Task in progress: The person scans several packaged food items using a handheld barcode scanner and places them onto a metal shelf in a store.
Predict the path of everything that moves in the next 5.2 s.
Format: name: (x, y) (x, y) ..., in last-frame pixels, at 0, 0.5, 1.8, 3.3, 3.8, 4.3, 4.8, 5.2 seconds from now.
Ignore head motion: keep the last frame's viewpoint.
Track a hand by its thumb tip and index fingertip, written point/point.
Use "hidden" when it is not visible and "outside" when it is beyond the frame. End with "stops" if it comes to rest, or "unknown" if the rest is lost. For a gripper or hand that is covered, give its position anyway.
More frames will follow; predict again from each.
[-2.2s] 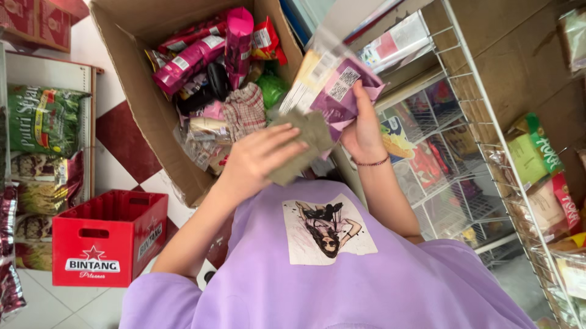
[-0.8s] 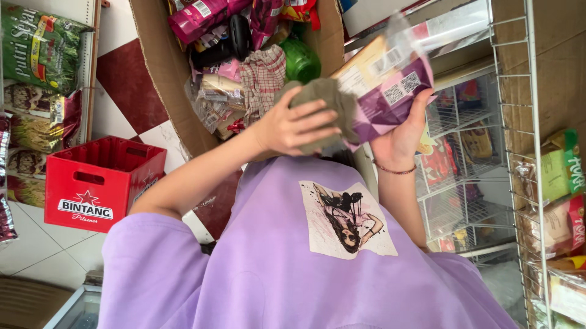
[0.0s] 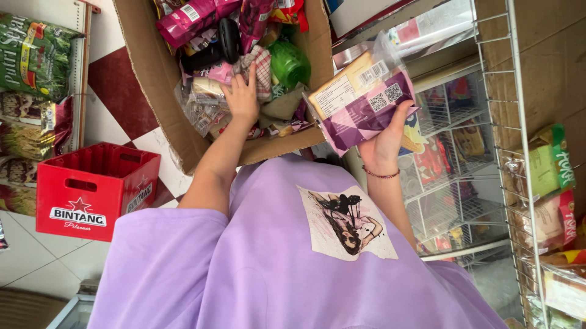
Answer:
purple Aoka bread packet: (361, 97) (334, 110) (318, 107) (332, 111) (335, 109) (316, 121) (322, 116) (323, 110)
black barcode scanner: (226, 42) (226, 42) (226, 42) (226, 42) (226, 42) (226, 42) (220, 64) (226, 73)
red and white checkered cloth: (256, 73) (291, 104) (279, 169) (303, 146) (226, 103) (220, 118) stops
left hand: (253, 94)/(251, 57) (300, 127)/(284, 74) (282, 143)/(265, 116) (293, 170)/(308, 165) (236, 121)/(243, 85) (298, 135)/(298, 108) (229, 79)/(220, 74) (237, 104)/(214, 69)
right hand: (410, 102)/(389, 83) (348, 116)/(335, 107) (355, 104)/(338, 81) (376, 113)/(345, 100) (395, 112)/(372, 91) (334, 137)/(355, 98) (333, 129)/(334, 116) (332, 126)/(332, 107)

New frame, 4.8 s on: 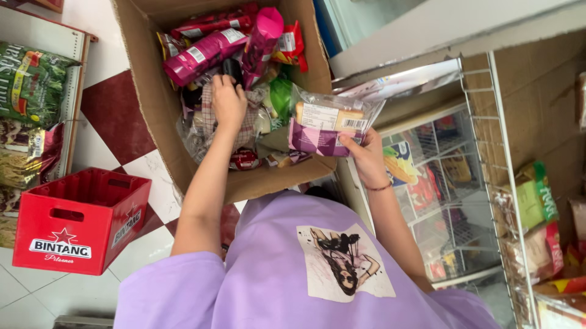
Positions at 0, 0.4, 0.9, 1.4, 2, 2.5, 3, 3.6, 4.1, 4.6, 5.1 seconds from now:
purple Aoka bread packet: (331, 124) (333, 119) (313, 123) (289, 125) (333, 143) (357, 178) (374, 191) (426, 202) (553, 295) outside outside
black barcode scanner: (233, 71) (238, 80) (226, 80) (295, 196) (355, 241) (360, 219) (367, 271) outside outside outside hidden
left hand: (240, 85)/(232, 80) (247, 109)/(226, 75) (242, 104)/(229, 89) (298, 203)/(286, 178) (315, 210)/(299, 167) (306, 197)/(326, 157) (309, 217)/(340, 173) (372, 235)/(398, 200) (461, 322)/(504, 294) outside outside
right hand: (342, 137)/(343, 124) (341, 134)/(341, 116) (330, 135)/(322, 119) (301, 152)/(303, 123) (337, 178)/(357, 144) (376, 197)/(418, 180) (398, 196)/(446, 155) (430, 229)/(456, 202) outside outside outside

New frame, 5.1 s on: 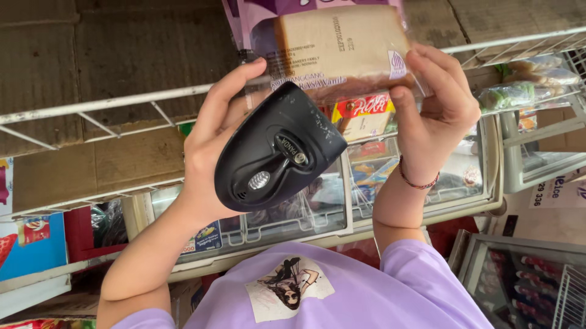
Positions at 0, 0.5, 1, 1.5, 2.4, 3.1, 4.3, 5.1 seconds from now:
purple Aoka bread packet: (328, 44) (309, 39) (321, 34) (317, 43) stops
purple Aoka bread packet: hidden hidden hidden hidden hidden hidden (114, 257) (265, 165)
black barcode scanner: (277, 149) (263, 154) (276, 144) (259, 162) (138, 294) (131, 313) (65, 287) (207, 218)
left hand: (296, 153)/(284, 104) (269, 144)/(258, 106) (292, 155)/(272, 98) (272, 174)/(250, 130) (157, 291)/(156, 290) (143, 303)/(143, 305) (82, 299)/(114, 248) (219, 232)/(205, 215)
right hand: (389, 85)/(415, 53) (385, 64)/(404, 54) (403, 57)/(409, 53) (384, 67)/(385, 53) (167, 243)/(154, 238) (144, 268)/(153, 261) (144, 252)/(121, 219) (275, 183)/(284, 164)

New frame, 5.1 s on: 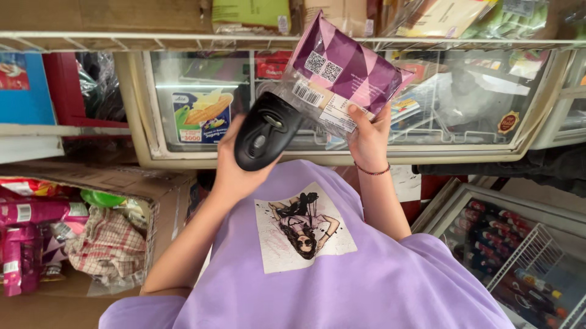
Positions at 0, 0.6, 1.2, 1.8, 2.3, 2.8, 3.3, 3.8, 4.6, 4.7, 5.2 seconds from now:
purple Aoka bread packet: (343, 80) (329, 101) (327, 110) (479, 40) (460, 7) outside outside outside outside outside hidden
black barcode scanner: (267, 132) (264, 129) (261, 111) (348, 161) (341, 151) (321, 118) (308, 79) (301, 27) (248, 19) (225, 54) (163, 155)
left hand: (279, 151)/(266, 128) (283, 167)/(290, 105) (281, 158)/(288, 115) (350, 191)/(374, 133) (348, 192)/(359, 156) (331, 166)/(342, 110) (322, 131)/(324, 37) (339, 95)/outside (303, 85)/(271, 16) (276, 103)/(249, 53) (179, 175)/(149, 156)
right hand: (350, 107)/(367, 85) (346, 121)/(367, 118) (356, 147)/(393, 91) (477, 111)/(448, 59) (471, 76)/(499, 30) (503, 57)/(524, 5) outside outside outside outside (244, 104)/(242, 85)

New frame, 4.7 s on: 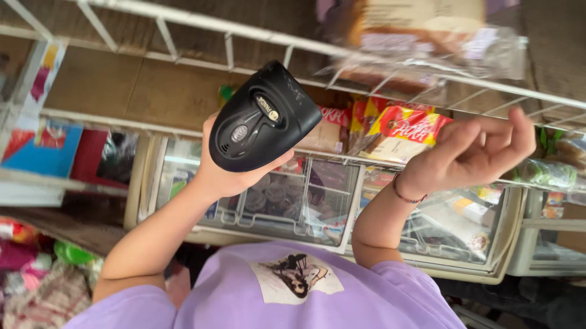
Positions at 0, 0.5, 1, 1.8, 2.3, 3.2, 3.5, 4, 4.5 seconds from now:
black barcode scanner: (263, 117) (172, 193) (154, 222) (140, 245) (111, 255) (61, 274) (72, 273) (109, 224) (183, 159)
pink and yellow chocolate snack pack: hidden hidden hidden (147, 208) (156, 211) (101, 242) (104, 231) (112, 190) (212, 154)
left hand: (291, 154)/(279, 119) (180, 213)/(159, 192) unknown
right hand: (474, 115)/(514, 109) (253, 160)/(255, 145) (138, 237)/(125, 229) (150, 225)/(153, 214) (163, 230)/(154, 203) (112, 250)/(89, 235) (115, 243)/(89, 226) (143, 208)/(123, 191) (225, 193)/(219, 178)

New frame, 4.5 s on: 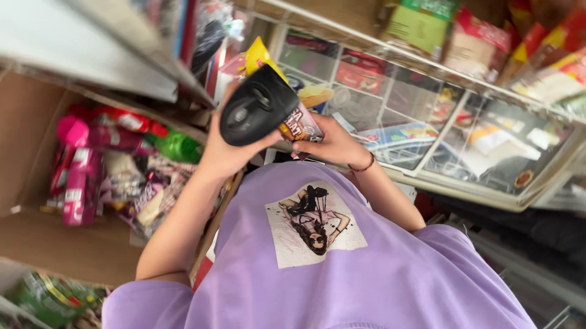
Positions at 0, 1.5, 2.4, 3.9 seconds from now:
black barcode scanner: (256, 106) (410, 50) outside (168, 178)
pink and yellow chocolate snack pack: (279, 99) (449, 66) outside (371, 48)
left hand: (279, 136)/(255, 80) (419, 80)/(417, 56) (339, 8)/outside (187, 171)/(182, 174)
right hand: (294, 149)/(287, 129) (509, 88)/(506, 79) (416, 0)/outside (204, 144)/(192, 136)

